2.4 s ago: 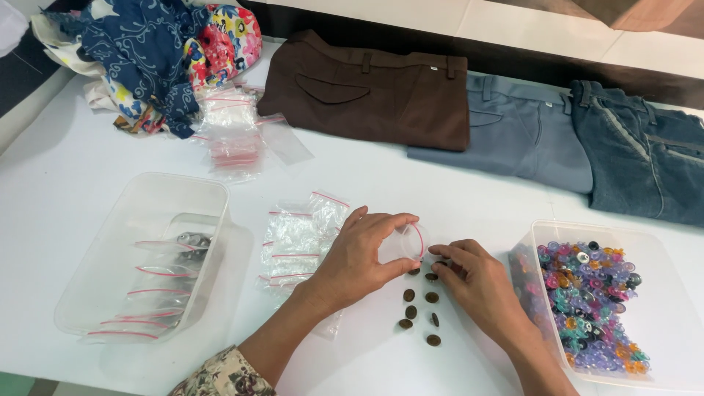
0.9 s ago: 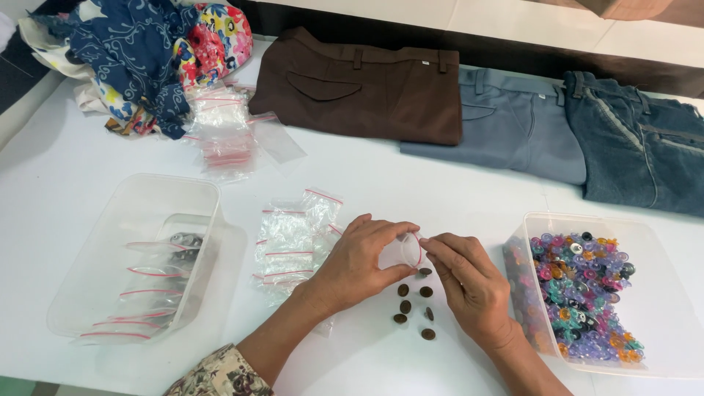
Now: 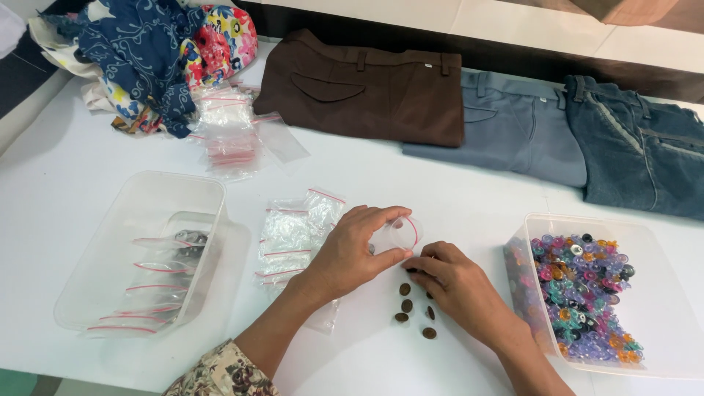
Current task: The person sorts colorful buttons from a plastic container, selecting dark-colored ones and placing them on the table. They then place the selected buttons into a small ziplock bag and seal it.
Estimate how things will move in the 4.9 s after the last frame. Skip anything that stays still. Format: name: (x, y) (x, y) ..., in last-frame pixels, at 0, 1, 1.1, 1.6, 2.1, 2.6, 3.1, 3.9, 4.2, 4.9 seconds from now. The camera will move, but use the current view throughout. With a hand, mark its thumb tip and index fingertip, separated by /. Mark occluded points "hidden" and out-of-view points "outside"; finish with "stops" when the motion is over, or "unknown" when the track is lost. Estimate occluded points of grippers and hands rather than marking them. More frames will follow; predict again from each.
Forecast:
small clear ziplock bag: (396, 236) (403, 249) (404, 250) (390, 232) (391, 236) (402, 247) (404, 251) (395, 235) (401, 245) (412, 262)
left hand: (409, 254)/(410, 215) (418, 267)/(421, 228) (419, 270)/(422, 229) (405, 251)/(407, 210) (407, 253)/(407, 213) (416, 268)/(420, 226) (419, 271)/(424, 231) (407, 253)/(410, 215) (415, 263)/(419, 224) (422, 283)/(430, 245)
right hand: (418, 275)/(405, 266) (439, 254)/(429, 239) (437, 254)/(430, 239) (428, 289)/(418, 269) (412, 291)/(395, 285) (449, 252)/(439, 240) (439, 259)/(428, 244) (423, 333)/(418, 339) (431, 290)/(425, 285) (439, 275)/(432, 260)

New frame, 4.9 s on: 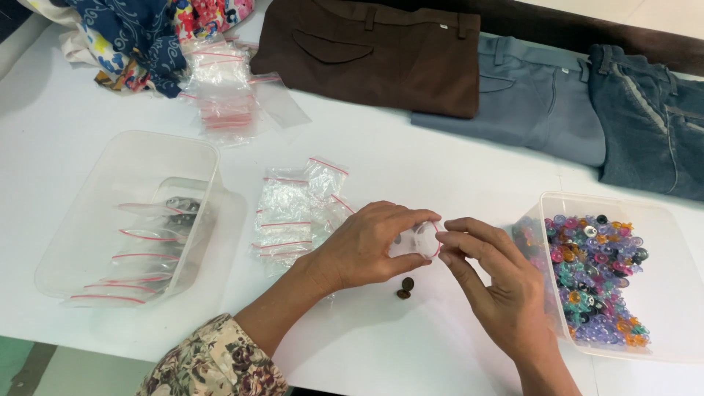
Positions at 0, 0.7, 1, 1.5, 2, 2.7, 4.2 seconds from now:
small clear ziplock bag: (418, 240) (397, 208) (406, 224) (422, 247) (423, 250) (416, 229) (452, 222)
left hand: (428, 262)/(438, 223) (411, 228)/(415, 187) (422, 246)/(430, 204) (437, 273)/(450, 230) (437, 277)/(448, 231) (444, 253)/(418, 216) (432, 250)/(431, 222)
right hand: (447, 254)/(440, 239) (400, 309)/(392, 313) (445, 276)/(439, 269) (454, 262)/(447, 254) (449, 265)/(444, 241) (414, 264)/(413, 245) (448, 241)/(442, 230)

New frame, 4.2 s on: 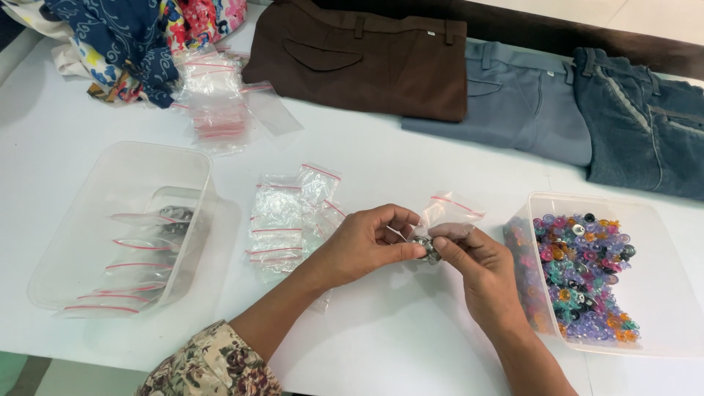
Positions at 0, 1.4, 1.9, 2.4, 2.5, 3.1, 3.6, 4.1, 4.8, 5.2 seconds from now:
small clear ziplock bag: (442, 225) (425, 228) (439, 229) (433, 240) (432, 236) (427, 238) (428, 239) (424, 231) (420, 235) (418, 235)
left hand: (423, 254)/(421, 226) (422, 237)/(399, 247) (422, 245)/(419, 242) (421, 247)/(415, 246) (421, 243)/(417, 249) (418, 239)/(415, 243) (419, 241)/(413, 244) (414, 237)/(406, 241) (414, 237)/(406, 246) (421, 242)/(424, 223)
right hand: (439, 244)/(433, 234) (433, 239)/(437, 270) (424, 245)/(427, 246) (428, 238)/(429, 239) (449, 238)/(450, 241) (438, 244)/(439, 239) (413, 258)/(429, 260) (412, 252)/(423, 250) (426, 248)/(420, 243) (428, 245)/(429, 252)

